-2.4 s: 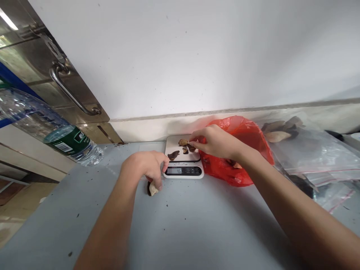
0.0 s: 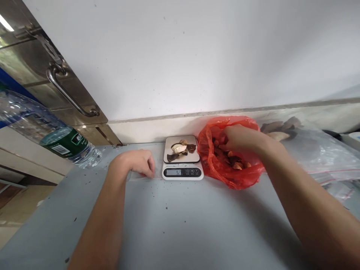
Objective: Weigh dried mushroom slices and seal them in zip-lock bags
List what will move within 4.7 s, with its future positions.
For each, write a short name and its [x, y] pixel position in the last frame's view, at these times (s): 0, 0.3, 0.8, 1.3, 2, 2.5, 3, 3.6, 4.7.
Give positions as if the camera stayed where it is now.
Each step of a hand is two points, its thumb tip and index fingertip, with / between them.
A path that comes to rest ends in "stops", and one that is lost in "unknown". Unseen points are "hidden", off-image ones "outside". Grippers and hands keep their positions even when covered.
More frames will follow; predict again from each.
pale mushroom slice with dark edge: [179, 149] [179, 149] [179, 149] [179, 149] [179, 149] [179, 149] [176, 146] [174, 145] [142, 168]
small clear zip-lock bag: [142, 174] [141, 171] [141, 164] [153, 155] [168, 152] [159, 151] [146, 161] [139, 163] [151, 154]
left hand: [148, 178]/[150, 180] [140, 174]/[148, 167] [146, 161]/[151, 153] [157, 150]/[155, 139] [179, 151]/[173, 119] [171, 164]/[167, 139] [164, 166]/[162, 145] [158, 167]/[155, 153] [167, 154]/[164, 144]
right hand: [225, 147]/[232, 148] [204, 145]/[208, 150] [195, 151]/[184, 154] [181, 144]/[163, 139] [172, 150]/[171, 145] [170, 138]/[176, 141] [168, 151]/[175, 140] [170, 146]/[174, 145] [179, 143]/[172, 137]

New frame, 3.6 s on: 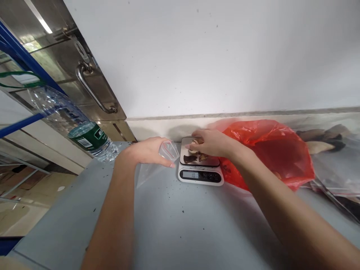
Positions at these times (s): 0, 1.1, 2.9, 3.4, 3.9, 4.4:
pale mushroom slice with dark edge: [194, 145] [164, 166] [150, 172] [176, 170] [229, 177] [228, 169]
small clear zip-lock bag: [157, 160] [171, 153] [159, 160] [178, 152] [219, 154] [220, 147]
left hand: [177, 167]/[171, 152] [188, 154]/[183, 144] [176, 165]/[175, 150] [193, 154]/[190, 128] [216, 140]/[210, 113] [211, 128]/[203, 113]
right hand: [188, 145]/[192, 145] [200, 144]/[191, 136] [192, 160]/[186, 157] [195, 126]/[194, 132] [235, 136]/[243, 140] [264, 132]/[257, 131]

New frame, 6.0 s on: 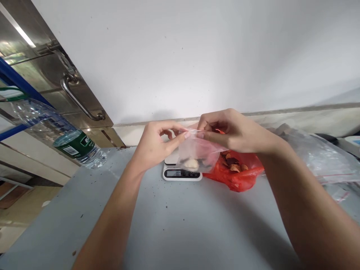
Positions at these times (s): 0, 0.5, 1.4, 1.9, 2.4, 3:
pale mushroom slice with dark edge: [191, 164] [191, 164] [177, 149] [179, 154] [226, 117] hidden
small clear zip-lock bag: [197, 151] [198, 153] [184, 137] [197, 143] [259, 105] [304, 138]
left hand: [192, 133]/[192, 135] [191, 132]/[192, 138] [179, 137]/[177, 134] [185, 137]/[182, 134] [200, 128]/[197, 134] [239, 157]/[239, 163]

